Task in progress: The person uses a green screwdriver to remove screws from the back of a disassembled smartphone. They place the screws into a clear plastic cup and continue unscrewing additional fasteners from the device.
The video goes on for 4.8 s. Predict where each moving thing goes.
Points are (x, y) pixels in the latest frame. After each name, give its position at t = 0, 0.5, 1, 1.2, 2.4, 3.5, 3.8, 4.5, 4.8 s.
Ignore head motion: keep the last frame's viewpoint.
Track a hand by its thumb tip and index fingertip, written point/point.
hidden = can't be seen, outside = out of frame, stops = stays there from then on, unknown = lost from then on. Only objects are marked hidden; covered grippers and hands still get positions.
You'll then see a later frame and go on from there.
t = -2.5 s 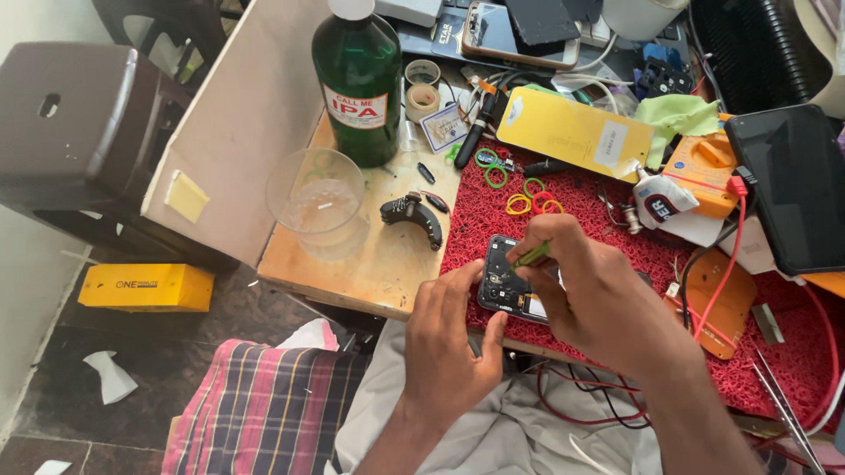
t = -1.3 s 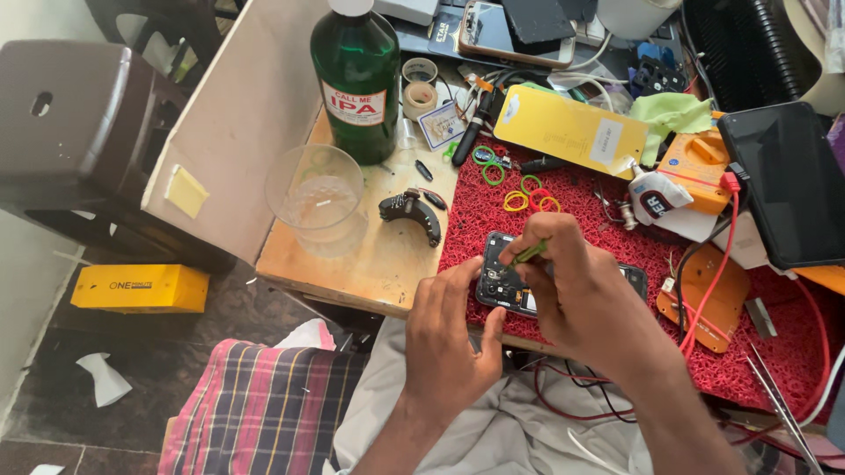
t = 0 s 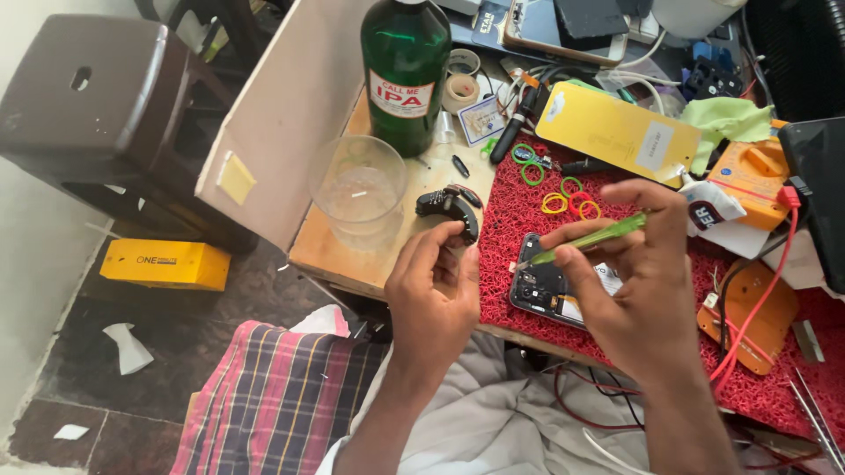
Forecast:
green screwdriver: (588, 240) (583, 243) (592, 247) (594, 249) (689, 309) (692, 331) (708, 298) (637, 228) (611, 217)
left hand: (472, 251)/(457, 228) (474, 226)/(470, 231) (472, 223)/(470, 229) (476, 222)/(472, 230) (530, 322)/(500, 274) (536, 325)/(514, 287) (535, 318)/(514, 284) (543, 320)/(524, 276) (545, 318)/(525, 273)
right hand: (563, 248)/(610, 197) (559, 254)/(603, 186) (565, 258)/(612, 192) (568, 261)/(614, 195) (644, 318)/(762, 241) (642, 341)/(761, 307) (662, 306)/(780, 267) (608, 244)/(668, 196) (586, 232)/(631, 181)

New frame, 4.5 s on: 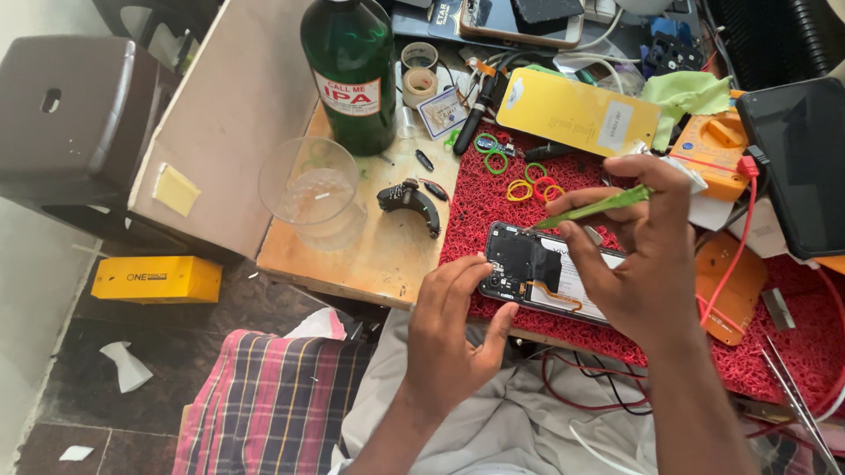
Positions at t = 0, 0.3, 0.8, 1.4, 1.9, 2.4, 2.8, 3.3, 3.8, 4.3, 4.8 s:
green screwdriver: (590, 208) (564, 200) (556, 199) (552, 200) (542, 194) (532, 194) (527, 192) (528, 188) (524, 197) (527, 192) (513, 200)
right hand: (565, 226)/(615, 173) (543, 216)/(578, 161) (534, 216)/(566, 163) (532, 218)/(559, 165) (515, 212)/(547, 172) (505, 207)/(534, 173) (506, 201)/(523, 169) (505, 211)/(528, 170) (516, 214)/(527, 176) (510, 211)/(533, 176) (515, 216)/(507, 184)

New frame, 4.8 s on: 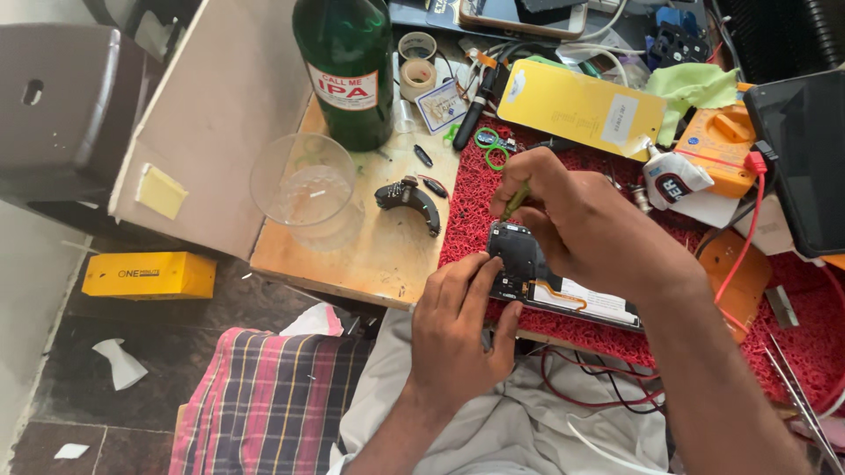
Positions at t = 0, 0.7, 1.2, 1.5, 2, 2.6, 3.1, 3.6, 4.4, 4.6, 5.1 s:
green screwdriver: (516, 199) (521, 195) (519, 204) (533, 190) (542, 186) (583, 197) (630, 235) (640, 257) (637, 265) (634, 264) (629, 222)
left hand: (514, 306)/(493, 260) (516, 305)/(493, 259) (509, 310)/(486, 263) (430, 254)/(419, 240) (449, 221)/(419, 217) (452, 213)/(443, 213) (509, 269)/(480, 225) (507, 286)/(459, 228) (508, 289)/(463, 233) (507, 290)/(463, 234) (510, 286)/(470, 229)
right hand: (518, 215)/(510, 182) (517, 213)/(519, 171) (509, 210)/(524, 173) (517, 204)/(551, 158) (518, 198)/(562, 152) (553, 208)/(607, 163) (591, 241)/(673, 206) (602, 268)/(688, 222) (600, 272)/(688, 226) (597, 272)/(683, 224) (588, 232)/(665, 187)

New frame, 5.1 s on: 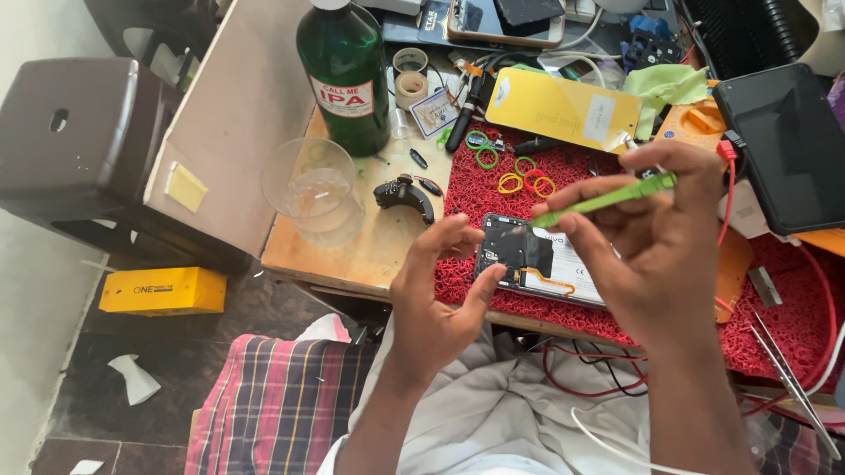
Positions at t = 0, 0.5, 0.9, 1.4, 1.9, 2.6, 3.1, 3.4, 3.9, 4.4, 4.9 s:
green screwdriver: (601, 202) (550, 185) (540, 186) (527, 187) (518, 184) (515, 187) (516, 183) (512, 184) (513, 184) (519, 181) (509, 189)
left hand: (499, 270)/(460, 217) (497, 272)/(469, 223) (498, 274)/(470, 224) (509, 281)/(471, 223) (532, 296)/(467, 210) (532, 295)/(457, 203) (538, 294)/(461, 200) stops
right hand: (566, 214)/(628, 167) (533, 199)/(559, 153) (524, 200)/(545, 155) (506, 203)/(525, 160) (506, 198)/(521, 159) (503, 203)/(513, 161) (497, 199)/(509, 160) (519, 200)/(512, 159) (518, 201)/(507, 159) (509, 204)/(522, 163) (514, 202)/(503, 171)

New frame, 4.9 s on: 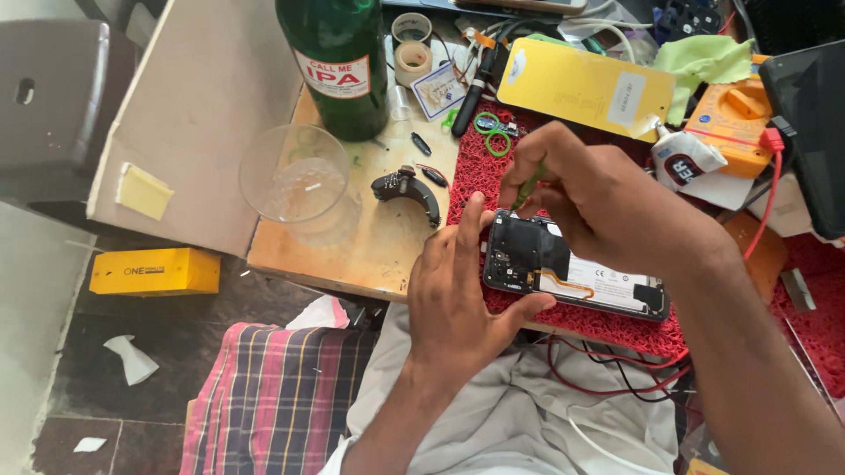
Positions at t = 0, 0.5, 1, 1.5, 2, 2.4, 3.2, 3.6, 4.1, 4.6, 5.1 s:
green screwdriver: (528, 186) (534, 180) (552, 177) (574, 178) (595, 200) (571, 219) (462, 219) (439, 225) (464, 242) (546, 292) (571, 332)
left hand: (559, 303)/(470, 194) (558, 299)/(473, 192) (555, 298)/(473, 192) (488, 270)/(470, 241) (446, 226)/(426, 216) (446, 227)/(442, 200) (423, 230)/(408, 202) (414, 211)/(409, 196) (417, 254)/(411, 240) (495, 303)/(500, 291) (511, 317)/(515, 316)
right hand: (533, 201)/(523, 167) (532, 199)/(538, 159) (528, 187)/(558, 153) (550, 179)/(594, 133) (567, 204)/(628, 160) (541, 229)/(588, 167) (445, 223)/(454, 214) (430, 236)/(436, 224) (443, 254)/(450, 250) (514, 305)/(520, 294) (530, 346)/(540, 318)

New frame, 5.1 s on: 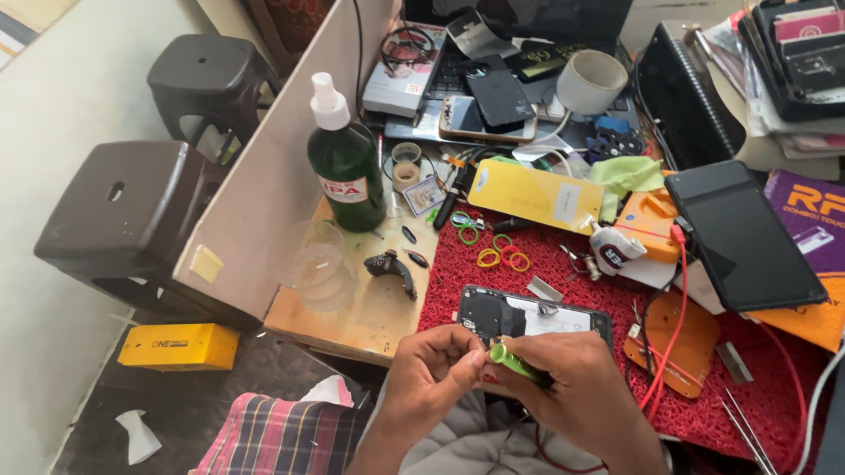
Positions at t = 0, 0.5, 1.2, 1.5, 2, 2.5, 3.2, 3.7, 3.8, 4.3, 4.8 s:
green screwdriver: (518, 364) outside (576, 458) (635, 429) (647, 438) (634, 446) (645, 446) (676, 361) (670, 359) (657, 361) (637, 361)
left hand: (477, 358)/(482, 359) (507, 462)/(508, 458) (517, 462)/(514, 462) (516, 452)/(516, 453) (524, 448)/(527, 455) (532, 452)/(534, 457) (535, 444)/(537, 438) (579, 405)/(576, 370) (581, 396)/(576, 360) (574, 390)/(572, 359) (575, 390)/(573, 359)
right hand: (487, 376)/(494, 353) outside/(536, 462) (556, 472)/(563, 454) (629, 431)/(658, 365) (624, 448)/(683, 388) (609, 455)/(665, 403) (619, 457)/(680, 409) (651, 369)/(703, 328) (647, 368)/(696, 325) (634, 371)/(674, 325) (619, 374)/(645, 335)

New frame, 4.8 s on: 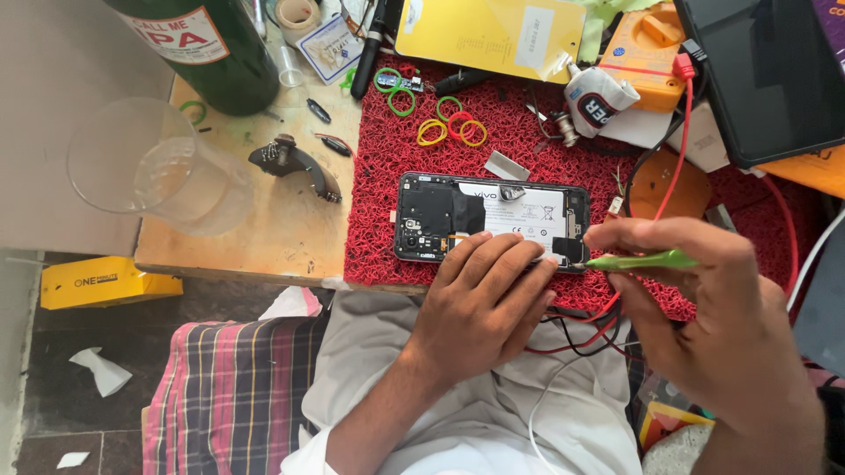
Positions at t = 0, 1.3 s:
right hand: (608, 278)/(654, 228) (615, 277)/(647, 244)

